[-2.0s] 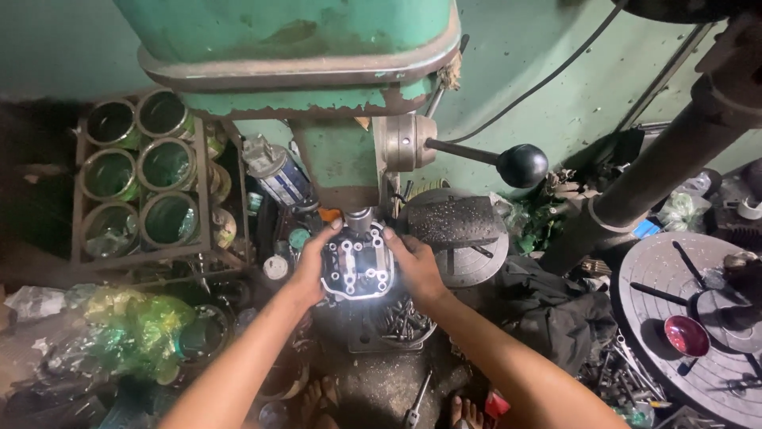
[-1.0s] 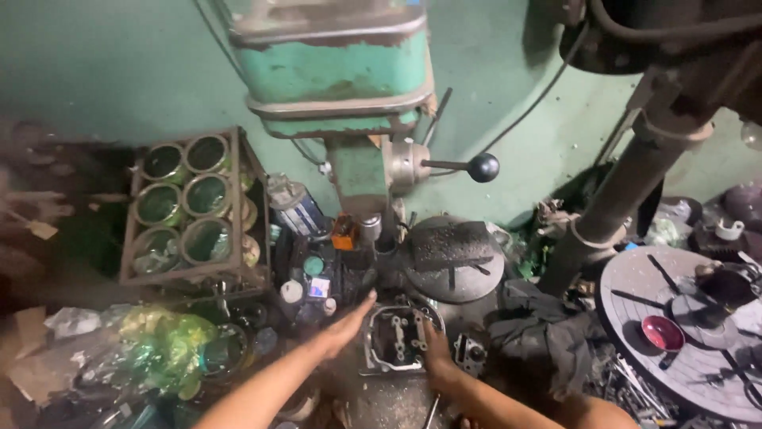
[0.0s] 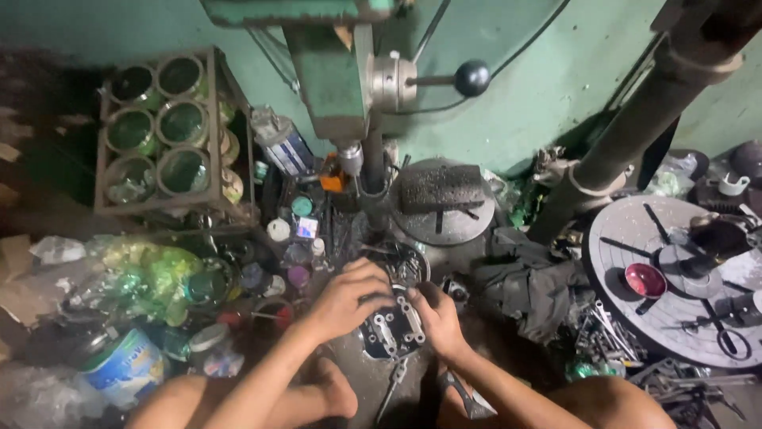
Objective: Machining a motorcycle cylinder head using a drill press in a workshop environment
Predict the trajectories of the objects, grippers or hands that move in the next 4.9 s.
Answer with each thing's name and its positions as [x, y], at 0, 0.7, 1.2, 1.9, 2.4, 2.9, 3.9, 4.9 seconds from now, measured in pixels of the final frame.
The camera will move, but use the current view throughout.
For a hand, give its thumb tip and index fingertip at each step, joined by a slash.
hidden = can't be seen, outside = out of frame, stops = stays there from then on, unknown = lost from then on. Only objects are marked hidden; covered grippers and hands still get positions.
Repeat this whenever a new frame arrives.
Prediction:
aluminium motorcycle cylinder head: [392, 325] [391, 298] [358, 316] [362, 321] [364, 326] [357, 326] [366, 326] [366, 331]
left hand: [388, 298]/[390, 292] [405, 331]/[360, 275] [322, 300]/[367, 301] [323, 299]/[363, 299] [332, 302]/[362, 297] [332, 317]/[355, 297] [343, 306]/[347, 297] [358, 301]/[366, 310]
right hand: [411, 289]/[409, 299] [407, 293]/[433, 279] [406, 337]/[364, 303] [365, 368]/[344, 359] [359, 360]/[345, 369] [390, 356]/[364, 352] [376, 335]/[374, 339] [368, 341]/[370, 342]

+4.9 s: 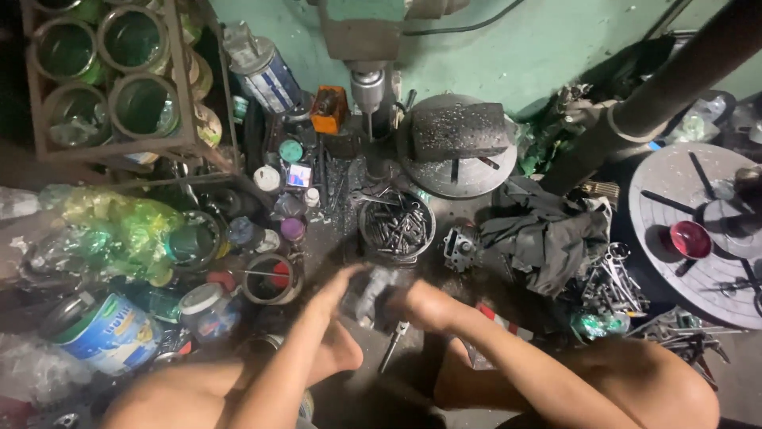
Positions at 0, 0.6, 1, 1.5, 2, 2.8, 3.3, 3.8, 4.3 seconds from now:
aluminium motorcycle cylinder head: [379, 297] [388, 301] [396, 291] [399, 293] [409, 293] stops
small dark strip of sandpaper: hidden hidden hidden [354, 277] [339, 167] [383, 164] [376, 154] [375, 151] [376, 147]
left hand: [367, 262]/[374, 271] [363, 268]/[368, 270] [351, 292]/[352, 293] [358, 291]/[360, 294] [333, 180]/[331, 174] [393, 178]/[386, 178] [372, 158]/[369, 145] [376, 149]/[379, 146] [373, 143]/[376, 139]
right hand: [385, 310]/[386, 311] [392, 308]/[388, 310] [390, 287]/[390, 289] [398, 282]/[404, 282] [363, 158]/[369, 162] [385, 156]/[384, 148] [386, 162]/[383, 153] [381, 155]/[379, 146] [381, 148]/[380, 138]

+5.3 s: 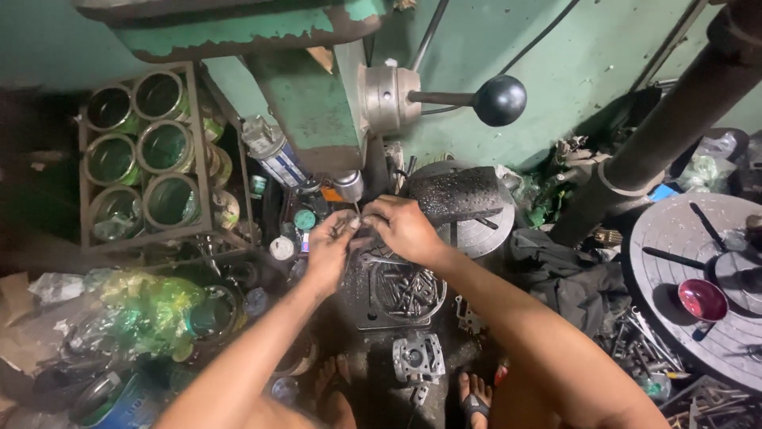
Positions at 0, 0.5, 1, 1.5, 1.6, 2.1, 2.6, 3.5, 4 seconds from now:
small dark strip of sandpaper: [361, 223] [360, 220] [344, 214] [359, 219] [358, 221] [361, 214] stops
left hand: [358, 220]/[359, 216] [346, 209]/[372, 220] [348, 213]/[344, 212] [349, 226]/[346, 215] [362, 231]/[356, 222] [363, 224]/[368, 224] [362, 222]/[364, 214] [343, 214]/[341, 208] [264, 106]/[266, 104]
right hand: [369, 220]/[364, 216] [372, 213]/[373, 209] [366, 222]/[369, 212] [374, 207]/[372, 209] [373, 206]/[374, 207] [369, 200]/[367, 197] [363, 199]/[364, 195] [366, 199]/[370, 194] [367, 199]/[373, 195]

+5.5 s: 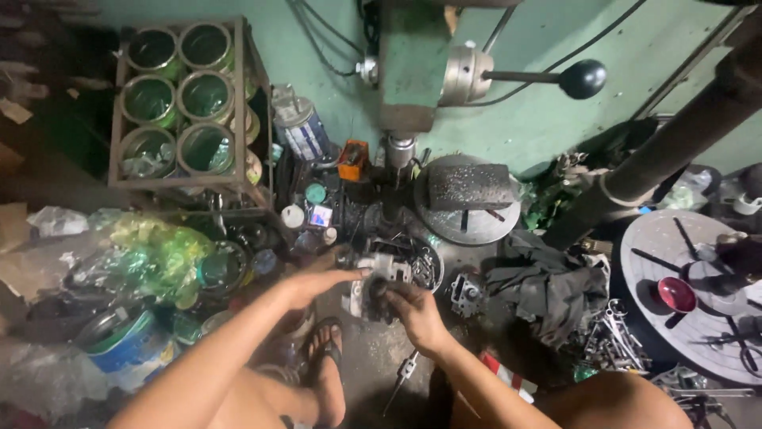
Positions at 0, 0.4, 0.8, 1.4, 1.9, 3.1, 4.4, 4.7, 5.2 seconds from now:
aluminium motorcycle cylinder head: [377, 287] [392, 270] [377, 279] [428, 303] [412, 260] [398, 202] [395, 197] [395, 193] [392, 201]
left hand: [372, 274]/[341, 247] [396, 268]/[379, 239] [373, 256]/[382, 254] [408, 283]/[410, 251] [404, 216]/[407, 229] [385, 168]/[390, 182] [395, 152]/[395, 175] [394, 150]/[397, 172] [392, 161]/[395, 185]
right hand: [385, 294]/[378, 302] [407, 303]/[385, 297] [474, 306]/[469, 314] [465, 266]/[442, 274] [445, 229]/[455, 251] [419, 165]/[413, 188] [413, 173]/[409, 190] [412, 167]/[408, 187] [410, 178]/[409, 199]

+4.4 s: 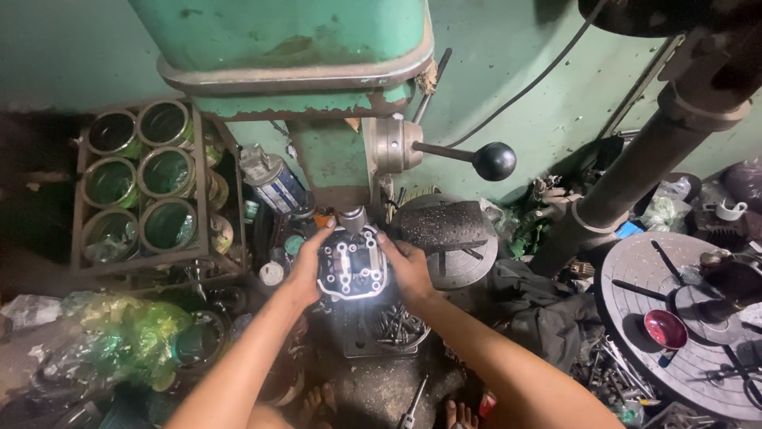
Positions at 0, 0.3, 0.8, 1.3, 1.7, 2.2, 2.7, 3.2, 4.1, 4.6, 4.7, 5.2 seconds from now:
aluminium motorcycle cylinder head: [352, 263] [351, 260] [351, 266] [372, 315] [384, 361] [366, 376] [371, 427] [371, 391] [365, 393] [370, 360] [379, 361] [432, 425]
left hand: [344, 221]/[352, 238] [343, 218]/[354, 235] [344, 229]/[355, 247] [365, 276]/[328, 284] [376, 342]/[364, 325] [325, 362]/[370, 361] [393, 358]/[455, 365] [332, 367]/[342, 369] [335, 378]/[343, 374] [345, 378]/[362, 352] [376, 398]/[353, 360] outside/[413, 395]
right hand: [368, 236]/[371, 249] [365, 233]/[368, 248] [366, 242]/[372, 258] [374, 288]/[388, 298] [404, 361]/[404, 349] outside outside outside [399, 416]/[392, 361] [409, 423]/[422, 338] [413, 422]/[409, 336] outside/[421, 359]

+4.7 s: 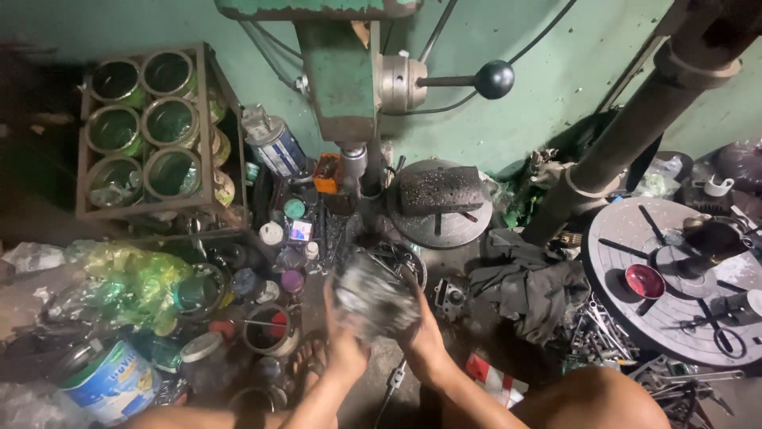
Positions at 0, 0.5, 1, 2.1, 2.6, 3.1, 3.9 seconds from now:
aluminium motorcycle cylinder head: [375, 296] [423, 332] [428, 339] [424, 352] [438, 371] [430, 384] [418, 376]
left hand: [370, 332]/[349, 300] [407, 359]/[407, 308] [409, 379]/[405, 335] [408, 392]/[404, 328] [404, 393]/[422, 350] [401, 378]/[407, 368] [272, 135]/[281, 155]
right hand: [405, 336]/[404, 273] [452, 335]/[415, 282] [455, 343]/[419, 294] [443, 336]/[411, 311] [455, 367]/[418, 334] [438, 372]/[409, 328] [428, 383]/[404, 331]

